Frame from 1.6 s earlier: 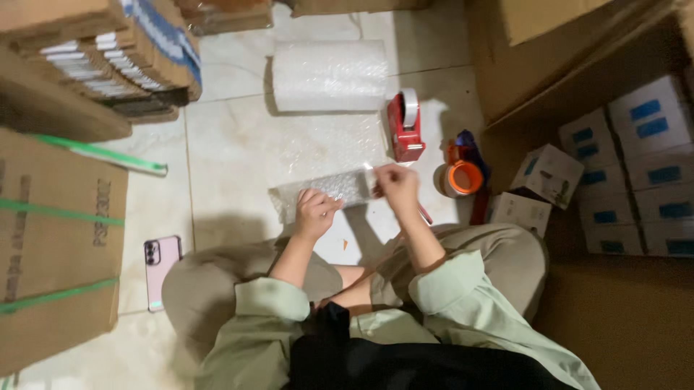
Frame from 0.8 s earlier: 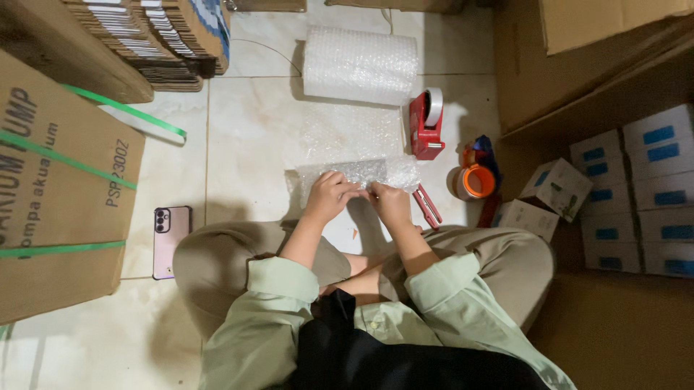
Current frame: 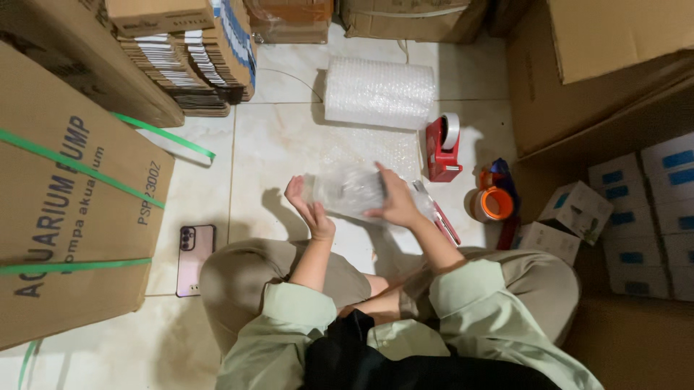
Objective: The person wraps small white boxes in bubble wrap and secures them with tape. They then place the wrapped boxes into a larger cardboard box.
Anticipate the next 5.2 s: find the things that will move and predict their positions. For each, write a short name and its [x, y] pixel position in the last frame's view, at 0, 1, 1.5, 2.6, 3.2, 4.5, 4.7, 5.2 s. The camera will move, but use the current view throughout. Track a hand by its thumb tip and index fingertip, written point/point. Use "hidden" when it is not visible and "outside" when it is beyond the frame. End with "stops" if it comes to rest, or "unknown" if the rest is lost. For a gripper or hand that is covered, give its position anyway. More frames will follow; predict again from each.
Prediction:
small box wrapped in bubble wrap: [354, 190] [387, 215] [380, 201] [381, 207] [392, 214] [390, 212] [388, 212] [385, 215]
left hand: [317, 203]/[295, 179] [382, 239]/[368, 192] [381, 222]/[348, 196] [377, 204]/[377, 190] [389, 223]/[391, 201] [393, 225]/[393, 215] [391, 224]/[392, 214] [391, 225]/[392, 223]
right hand: [364, 218]/[376, 161] [395, 228]/[388, 210] [424, 219]/[425, 186] [384, 201]/[388, 180] [395, 211]/[401, 212] [441, 172]/[439, 177] [440, 178]/[439, 183] [404, 207]/[403, 209]

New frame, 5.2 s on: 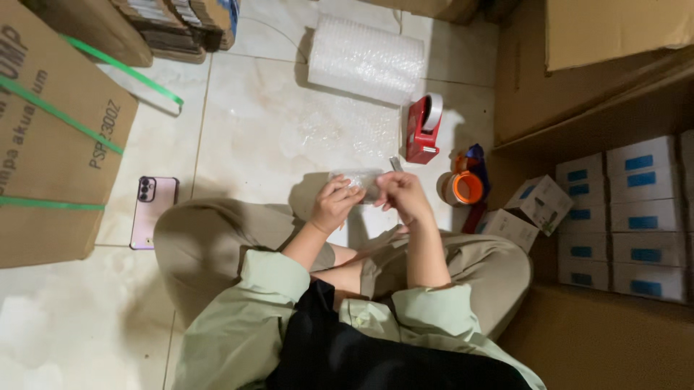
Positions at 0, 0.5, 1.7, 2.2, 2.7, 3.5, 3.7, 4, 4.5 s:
small box wrapped in bubble wrap: [359, 185] [359, 186] [369, 185] [371, 201] [367, 200] [370, 206] [367, 206] [361, 179] [355, 174]
left hand: [364, 196]/[365, 195] [362, 200]/[352, 190] [366, 219]/[335, 161] [357, 226]/[350, 172] [355, 223]/[341, 168] [353, 230]/[355, 176] [353, 229]/[352, 177] [355, 205]/[327, 165] [355, 190]/[349, 167]
right hand: [379, 179]/[378, 182] [359, 186]/[371, 203] [373, 214]/[375, 188] [401, 179]/[404, 175] [361, 226]/[359, 225] [370, 210]/[366, 205] [357, 228]/[357, 207] [408, 187]/[419, 157] [366, 183]/[371, 162]

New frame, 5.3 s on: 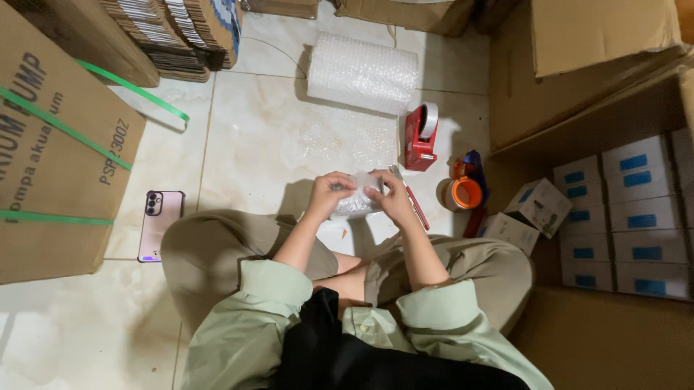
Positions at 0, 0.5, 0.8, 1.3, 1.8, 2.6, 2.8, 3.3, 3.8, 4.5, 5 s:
small box wrapped in bubble wrap: [358, 196] [369, 198] [364, 193] [367, 188] [362, 191] [361, 191] [362, 191] [359, 189] [353, 200] [349, 205] [316, 182]
orange and blue tape gun: [466, 185] [466, 185] [466, 185] [466, 185] [466, 185] [466, 185] [466, 185] [463, 181] [455, 185] [386, 220] [369, 215]
left hand: [354, 194]/[354, 188] [366, 207]/[369, 191] [356, 199]/[364, 189] [364, 194]/[370, 189] [364, 200]/[367, 193] [357, 197]/[360, 205] [362, 199]/[359, 203] [355, 189]/[352, 179] [345, 182]/[346, 185] [385, 235]/[392, 185] [305, 194]/[309, 156]
right hand: [364, 190]/[367, 179] [369, 195]/[374, 194] [409, 156]/[407, 154] [430, 149]/[430, 152] [412, 178]/[414, 179] [357, 190]/[373, 203] [361, 201]/[381, 206] [446, 186]/[450, 185] [465, 185]/[477, 190] [390, 234]/[378, 200] [379, 231]/[360, 195]

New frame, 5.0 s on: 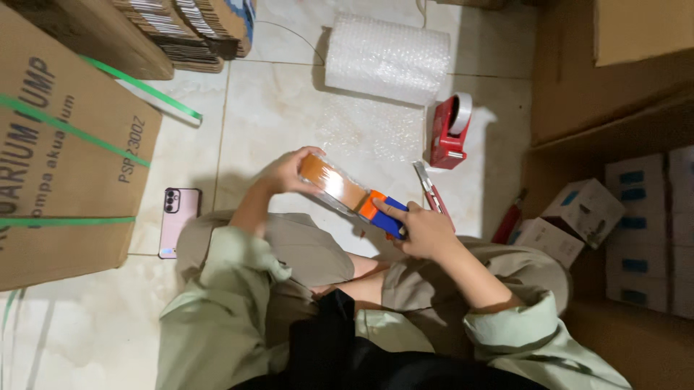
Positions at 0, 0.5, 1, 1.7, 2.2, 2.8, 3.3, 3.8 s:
small box wrapped in bubble wrap: [331, 184] [317, 171] [328, 176] [330, 178] [332, 174] [338, 175] [324, 176] [316, 170]
orange and blue tape gun: [388, 216] [375, 203] [374, 210] [382, 214] [384, 208] [380, 207] [408, 194] [471, 186]
left hand: [319, 197]/[324, 156] [346, 208]/[363, 178] [315, 188]/[327, 152] [313, 186]/[324, 146] [347, 208]/[370, 178] [325, 181]/[343, 151] [346, 190]/[336, 168] [332, 187]/[313, 168]
right hand: [396, 242]/[377, 202] [377, 229]/[366, 190] [375, 235]/[365, 197] [385, 240]/[372, 202] [385, 235]/[376, 190] [382, 230]/[369, 194] [421, 214]/[427, 205] [487, 184]/[512, 156]

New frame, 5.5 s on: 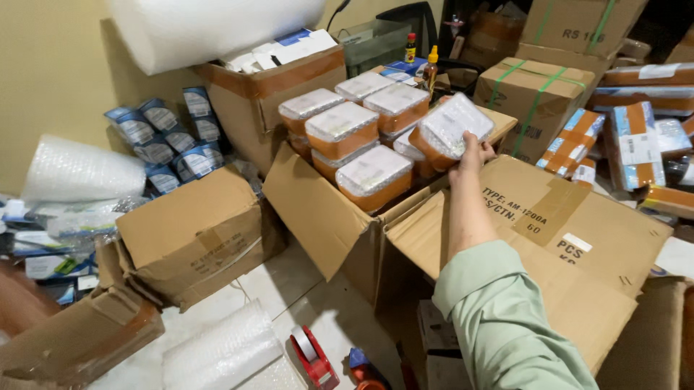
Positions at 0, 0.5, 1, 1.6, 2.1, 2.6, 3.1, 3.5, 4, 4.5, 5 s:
small box wrapped in bubble wrap: [452, 131] [437, 118] [424, 123] hidden hidden hidden hidden hidden hidden hidden hidden
roll of bubble wrap: [222, 352] [222, 352] [222, 352] [222, 352] [222, 352] outside [198, 353] stops
white printed product box: [448, 382] [448, 382] [448, 382] [448, 382] [448, 382] [448, 382] [448, 382] [446, 377] [447, 383] [389, 376] outside
right hand: [466, 127]/[488, 138] [446, 114]/[469, 122] [431, 112]/[447, 94] outside outside outside [363, 368]/[370, 340] outside/[449, 372] outside/[453, 343] outside/[412, 361] outside

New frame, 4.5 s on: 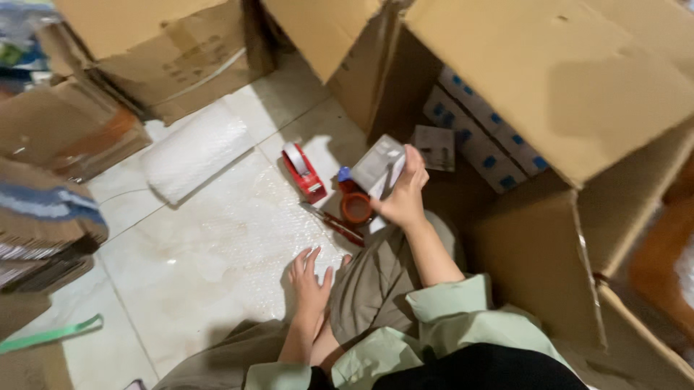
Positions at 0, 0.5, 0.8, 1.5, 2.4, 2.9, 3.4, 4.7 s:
roll of bubble wrap: [198, 152] [198, 152] [198, 152] [198, 152] [198, 152] [198, 152] [204, 187] [201, 183]
white printed product box: [380, 166] [249, 231] [238, 217] stops
left hand: [328, 268]/[318, 250] [242, 244]/[209, 237] [236, 239]/[207, 230] [237, 241]/[218, 228] [298, 298]/[289, 274] [283, 286]/[277, 282] [281, 304]/[280, 309] [231, 235]/[233, 238]
right hand: [372, 201]/[406, 149] [269, 259]/[276, 197] [255, 236]/[261, 204] [253, 220]/[254, 195] [282, 242]/[271, 218] [293, 263]/[286, 268] [299, 284]/[291, 282] [260, 220]/[261, 217]

